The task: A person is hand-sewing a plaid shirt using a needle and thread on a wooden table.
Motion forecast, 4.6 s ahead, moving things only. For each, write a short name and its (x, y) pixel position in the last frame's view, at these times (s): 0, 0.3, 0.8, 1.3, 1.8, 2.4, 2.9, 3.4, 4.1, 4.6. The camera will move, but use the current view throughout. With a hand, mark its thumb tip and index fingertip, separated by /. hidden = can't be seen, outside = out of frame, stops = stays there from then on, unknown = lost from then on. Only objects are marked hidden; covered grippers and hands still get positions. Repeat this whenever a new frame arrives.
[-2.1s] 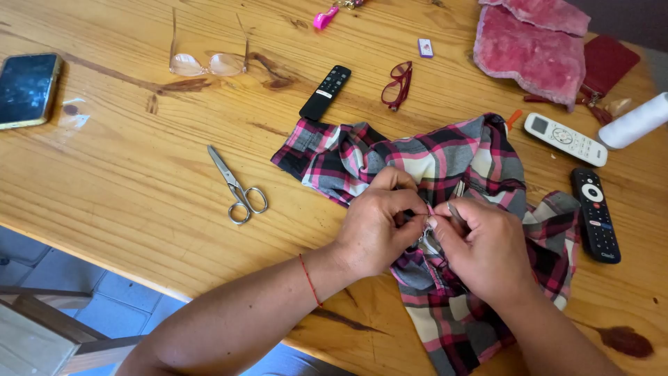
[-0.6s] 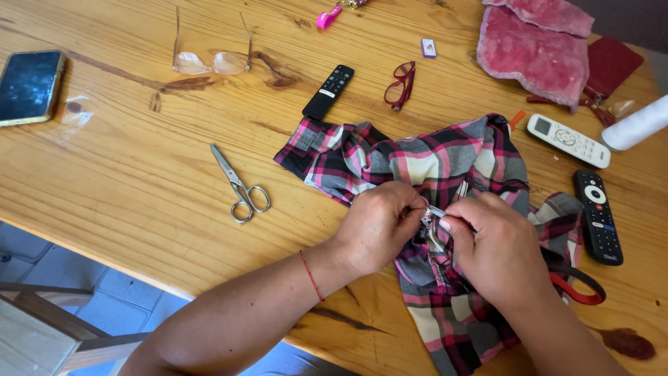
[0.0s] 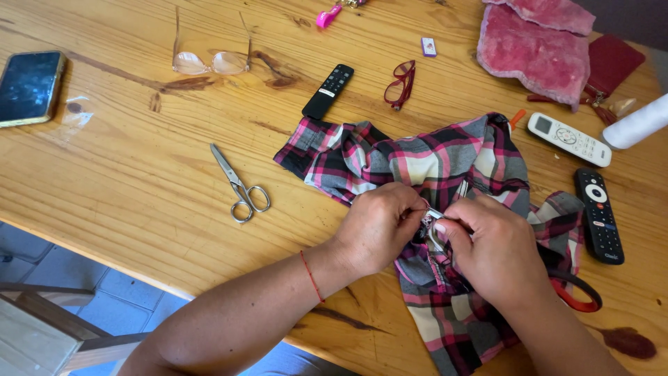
large scissors with red and black handles: (527, 258) (525, 258) (526, 259) (524, 259) (525, 260) (525, 260) (526, 261) (529, 257) (470, 222) (465, 229)
right hand: (444, 223)/(450, 228) (442, 221)/(451, 228) (443, 224)/(452, 227) (440, 222)/(443, 223) (440, 220)/(442, 223) (438, 221)/(442, 222) (441, 219)/(443, 226) (465, 209)/(468, 214) (442, 221)/(433, 220) (439, 221)/(438, 223)

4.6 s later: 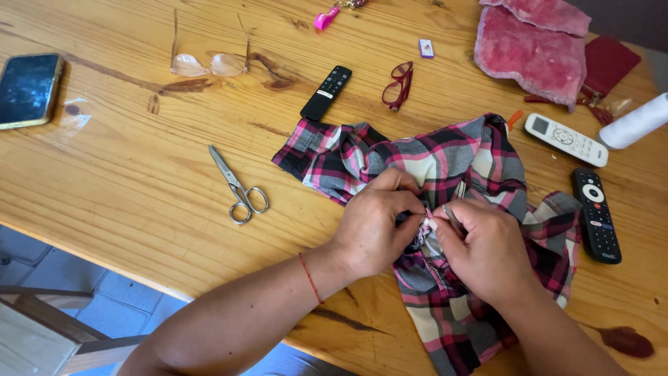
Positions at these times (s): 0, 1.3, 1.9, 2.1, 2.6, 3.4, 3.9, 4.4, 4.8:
large scissors with red and black handles: (462, 230) (524, 257) (530, 261) (531, 263) (528, 265) (464, 226) (473, 219) (466, 224) (476, 220)
left hand: (422, 215)/(422, 210) (410, 216)/(410, 224) (411, 212)/(416, 215) (411, 211)/(415, 215) (407, 215)/(412, 222) (420, 215)/(425, 214) (411, 190)/(423, 191) (431, 229)/(428, 178) (424, 216)/(423, 211)
right hand: (437, 222)/(435, 224) (441, 221)/(444, 226) (439, 224)/(437, 221) (437, 223)/(435, 221) (457, 236)/(444, 223) (436, 227)/(435, 226) (449, 216)/(441, 218) (441, 224)/(433, 216) (452, 217)/(442, 211)

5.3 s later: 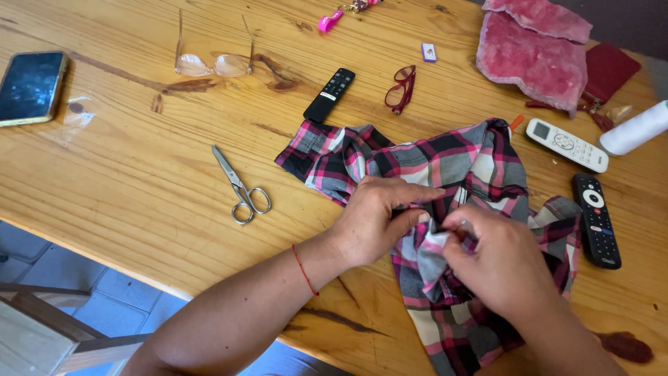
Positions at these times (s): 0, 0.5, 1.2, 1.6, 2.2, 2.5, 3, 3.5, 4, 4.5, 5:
large scissors with red and black handles: (470, 234) (502, 214) (498, 249) (477, 226) (480, 226) (501, 238) (534, 252) (538, 261) (538, 267) (537, 265) (534, 258)
left hand: (428, 212)/(443, 193) (435, 222)/(436, 219) (441, 225)/(435, 223) (438, 218)/(435, 212) (436, 220)/(434, 211) (426, 208)/(425, 208) (423, 207)/(422, 208) (425, 209)/(424, 209) (427, 211)/(425, 213) (427, 214)/(421, 218) (424, 209)/(425, 204)
right hand: (450, 239)/(446, 234) (484, 202)/(485, 200) (441, 221)/(445, 218) (439, 215)/(437, 210) (461, 204)/(458, 174) (462, 212)/(445, 179) (469, 230)/(441, 194) (451, 217)/(455, 226) (448, 218)/(458, 229) (448, 215)/(457, 237) (455, 213)/(463, 227)

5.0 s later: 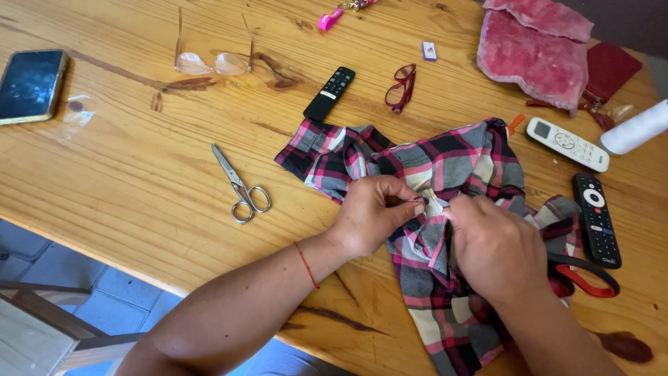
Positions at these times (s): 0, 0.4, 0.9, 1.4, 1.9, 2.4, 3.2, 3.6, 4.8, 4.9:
large scissors with red and black handles: (534, 258) (483, 234) (477, 233) (469, 229) (470, 229) (487, 240) (474, 229) (475, 228) (538, 263) (538, 262)
left hand: (424, 208)/(425, 203) (432, 216)/(435, 211) (432, 217)/(430, 208) (426, 213)/(428, 207) (432, 217)/(428, 212) (429, 216)/(425, 210) (437, 216)/(434, 217) (438, 215)/(437, 219) (429, 208)/(430, 208) (430, 207)/(430, 208)
right hand: (455, 212)/(463, 227) (439, 214)/(439, 211) (446, 211)/(443, 215) (436, 213)/(438, 208) (434, 215)/(436, 212) (446, 210)/(445, 220) (441, 215)/(439, 210) (441, 213)/(440, 211) (459, 219)/(457, 219) (459, 218)/(456, 220)

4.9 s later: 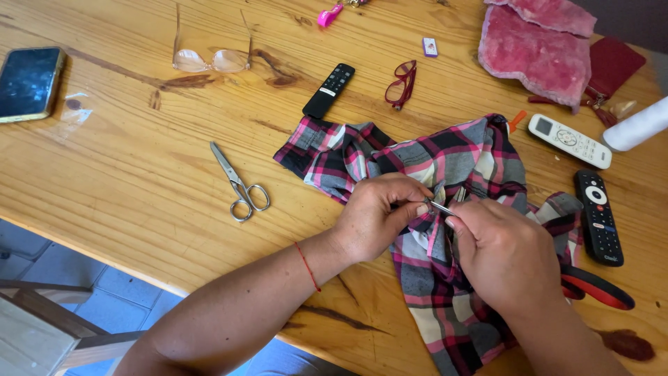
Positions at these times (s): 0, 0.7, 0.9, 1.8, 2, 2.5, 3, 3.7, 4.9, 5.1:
pink, grey and black plaid shirt: (443, 225) (442, 224) (443, 225) (445, 225) (445, 225) (382, 223) (401, 222) (435, 228) stops
large scissors with red and black handles: (539, 260) (535, 263) (527, 254) (473, 220) (474, 220) (554, 205) (563, 218) (484, 244) (472, 244) (475, 241)
left hand: (429, 205)/(429, 206) (425, 205)/(426, 206) (423, 205)/(422, 204) (432, 217)/(437, 210) (431, 214)/(434, 208) (337, 218)/(345, 225) (356, 215)/(376, 214) (415, 226)/(423, 206) (408, 222)/(423, 228) (419, 232)/(427, 222)
right hand: (459, 217)/(456, 218) (456, 217)/(440, 197) (455, 212)/(440, 196) (444, 207)/(444, 201) (445, 208)/(447, 203) (508, 156)/(508, 164) (522, 182)/(509, 166) (438, 217)/(431, 215) (429, 223)/(427, 230) (434, 222)/(432, 228)

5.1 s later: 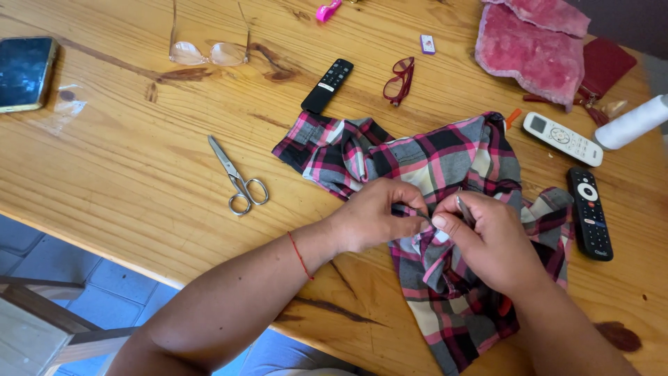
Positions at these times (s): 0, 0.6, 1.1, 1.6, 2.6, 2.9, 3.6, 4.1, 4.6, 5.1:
large scissors with red and black handles: (477, 234) (482, 224) (471, 225) (506, 217) (477, 217) (485, 217) (467, 231) (462, 224) (485, 230) (495, 215)
left hand: (422, 226)/(429, 216) (422, 213)/(425, 211) (427, 212)/(430, 210) (424, 209)/(426, 209) (422, 209)/(427, 200) (419, 207)/(422, 204) (422, 209)/(427, 209) (419, 208)/(425, 210) (425, 214)/(428, 215) (417, 210)/(419, 211)
right hand: (437, 216)/(435, 222) (444, 212)/(446, 194) (436, 210)/(437, 201) (461, 194)/(473, 212) (456, 207)/(457, 206) (462, 197)/(452, 194) (431, 222)/(428, 229) (425, 219)/(435, 215) (431, 203)/(439, 208) (460, 189)/(470, 188)

